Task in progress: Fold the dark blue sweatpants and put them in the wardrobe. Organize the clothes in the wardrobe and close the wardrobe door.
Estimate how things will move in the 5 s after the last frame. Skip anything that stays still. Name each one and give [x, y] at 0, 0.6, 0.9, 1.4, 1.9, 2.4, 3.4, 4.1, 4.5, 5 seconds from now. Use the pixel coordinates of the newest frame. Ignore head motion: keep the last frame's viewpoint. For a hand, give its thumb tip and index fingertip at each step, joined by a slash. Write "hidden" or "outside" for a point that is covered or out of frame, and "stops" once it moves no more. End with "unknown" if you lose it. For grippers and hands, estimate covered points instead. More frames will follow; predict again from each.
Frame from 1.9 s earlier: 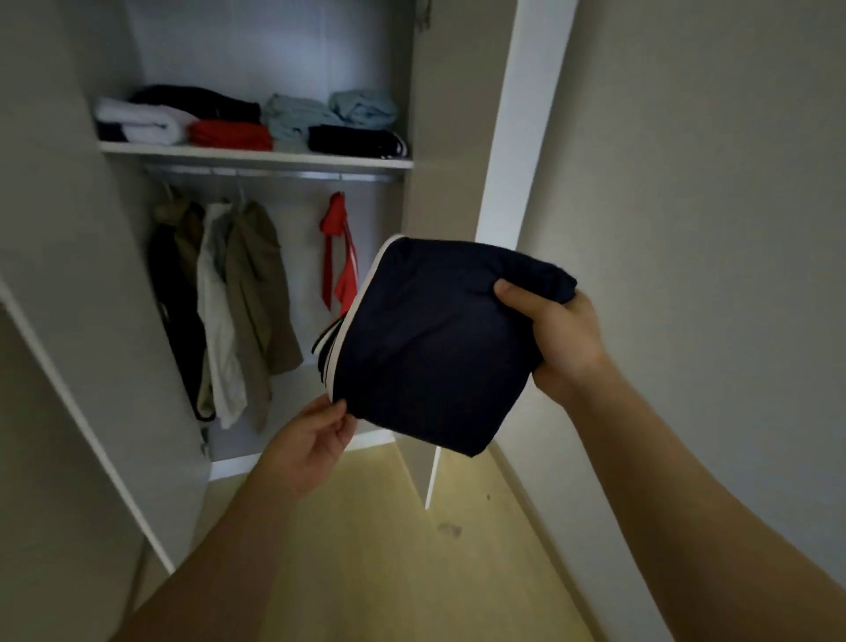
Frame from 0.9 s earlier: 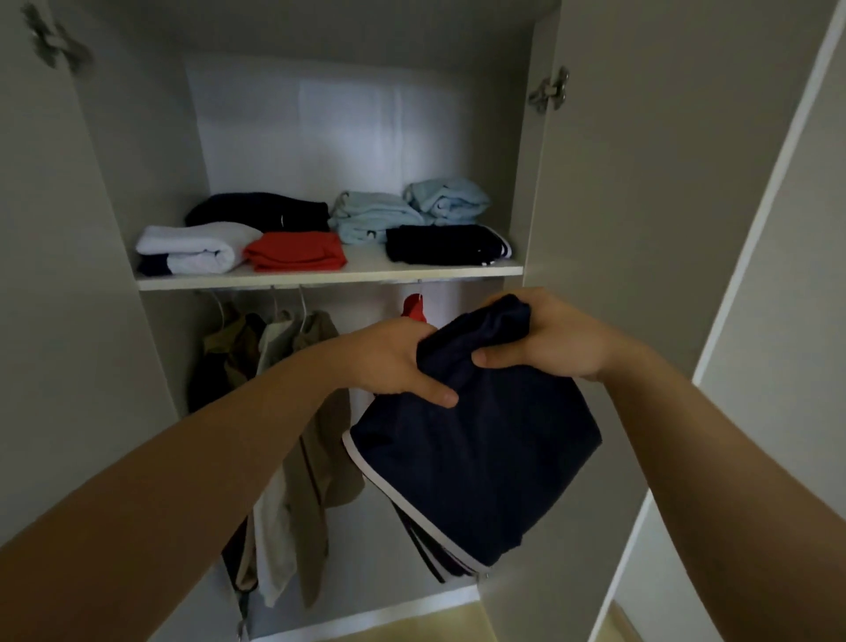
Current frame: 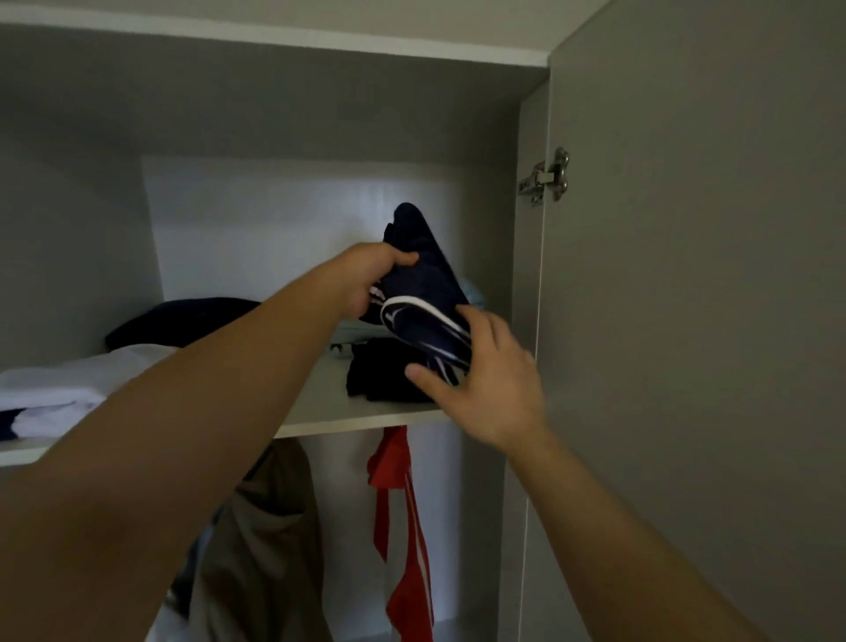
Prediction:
navy sweatpants with white trim: [423, 298] [439, 297] [428, 344] [453, 333] [418, 339] [418, 339] [418, 339] [418, 339] [418, 339] [429, 348]
black folded pants with white stripes: [386, 371] [386, 371] [386, 371] [386, 371] [386, 371] [386, 371] [386, 371] [386, 371] [386, 371] [411, 382]
red folded shirt: [158, 431] [158, 431] [158, 431] [158, 431] [216, 375] [208, 387] [132, 276] [111, 357] [87, 373] [158, 354]
left hand: [423, 262]/[411, 274] [411, 283]/[414, 295] [393, 339]/[395, 341] [317, 333]/[307, 332] [218, 417]/[210, 384] [176, 387]/[204, 373] [81, 258]/[107, 241] [31, 381]/[45, 374] [82, 332]/[78, 336] [393, 316]/[389, 340]
right hand: [410, 363]/[459, 303] [470, 327]/[459, 308] [449, 360]/[440, 343] [383, 351]/[371, 324] [209, 420]/[223, 398] [235, 407]/[235, 386] [159, 270]/[145, 260] [63, 370]/[93, 371] [132, 326]/[137, 334] [437, 316]/[446, 324]

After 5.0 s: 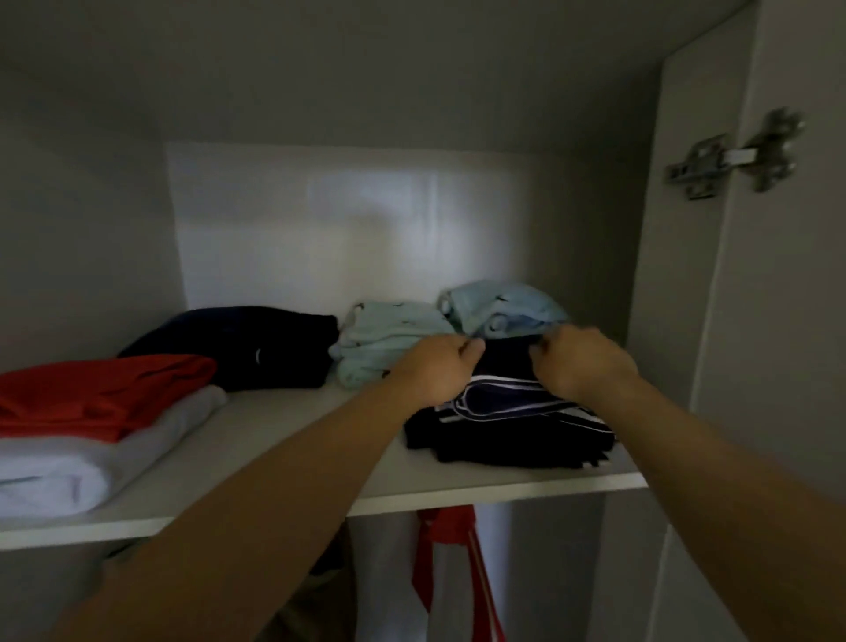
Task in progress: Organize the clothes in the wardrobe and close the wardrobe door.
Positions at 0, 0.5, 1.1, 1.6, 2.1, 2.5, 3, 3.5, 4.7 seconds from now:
navy sweatpants with white trim: [509, 381] [363, 395] [310, 404] [272, 408] stops
black folded pants with white stripes: [509, 441] [344, 474] [242, 464] stops
light blue folded pajamas: [505, 310] [505, 310] [505, 310] [516, 326] [497, 321] [499, 321] [504, 252] [408, 295] [365, 343]
left hand: [478, 345]/[468, 375] [343, 382]/[318, 388] [313, 331]/[298, 341] [496, 337]/[500, 284] [524, 376]/[510, 316] [494, 358]/[500, 306] [476, 283]/[496, 231] [388, 329]/[402, 282] outside
right hand: [537, 348]/[543, 357] [374, 402]/[406, 444] [390, 309]/[382, 351] unknown

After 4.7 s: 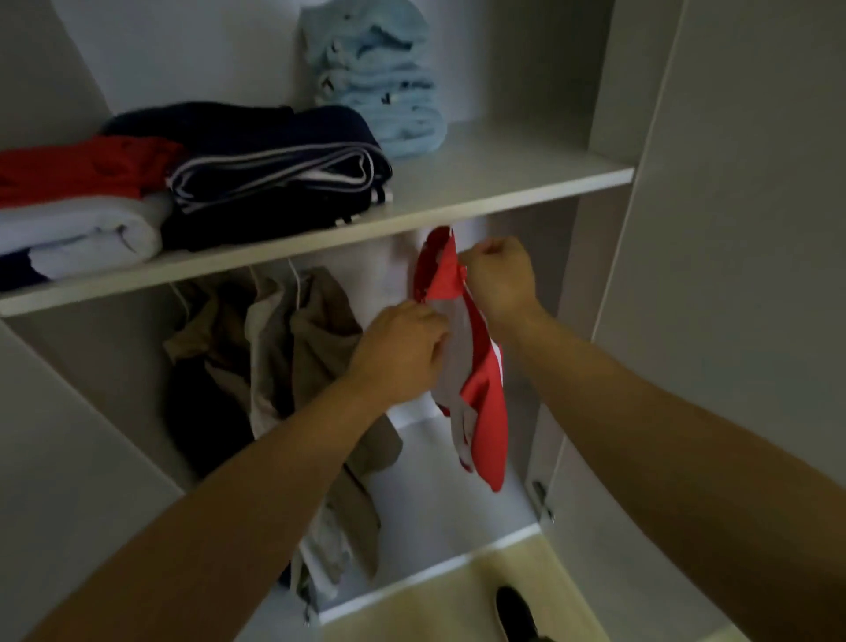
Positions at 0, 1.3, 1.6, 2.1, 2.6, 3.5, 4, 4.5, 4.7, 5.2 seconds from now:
red and white jacket on hanger: [465, 357] [484, 329] [506, 324] [493, 327] stops
olive jacket on hanger: [330, 344] [422, 358] [446, 357] [446, 339] [411, 357] [433, 356] [430, 368] [409, 354] stops
white shirt on hanger: [268, 371] [268, 371] [268, 371] [313, 407] [337, 400] [370, 384] [351, 386] [331, 420] stops
white wardrobe door with black knob: [66, 477] [66, 477] [66, 477] [66, 477] [66, 477] [66, 477] [66, 477] [66, 477] [66, 477] outside
left hand: [442, 337]/[441, 337] [420, 332]/[409, 330] [430, 331]/[425, 327] [294, 336]/[256, 328] [326, 364]/[312, 358] [341, 359]/[333, 358] [317, 365]/[316, 364] [268, 435]/[253, 434] [109, 636]/[79, 636] outside
right hand: [467, 259]/[470, 265] [517, 309]/[516, 314] [540, 303]/[539, 310] [449, 307]/[458, 315] [416, 339]/[428, 341] [421, 331]/[429, 336] [424, 346]/[435, 340] [290, 380]/[319, 387] [152, 477]/[203, 477] outside

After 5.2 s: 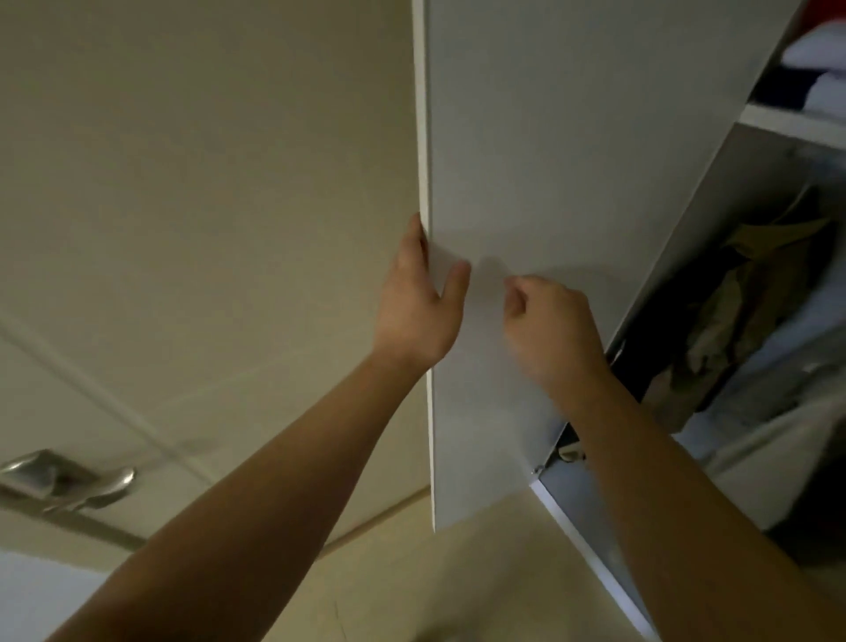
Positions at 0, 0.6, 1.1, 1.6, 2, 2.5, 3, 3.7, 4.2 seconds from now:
white wardrobe door with black knob: [555, 212] [757, 313] outside outside outside outside stops
left hand: [459, 263]/[431, 221] [719, 399]/[748, 379] outside outside outside unknown
right hand: [520, 292]/[507, 298] [739, 442]/[721, 434] outside outside outside unknown

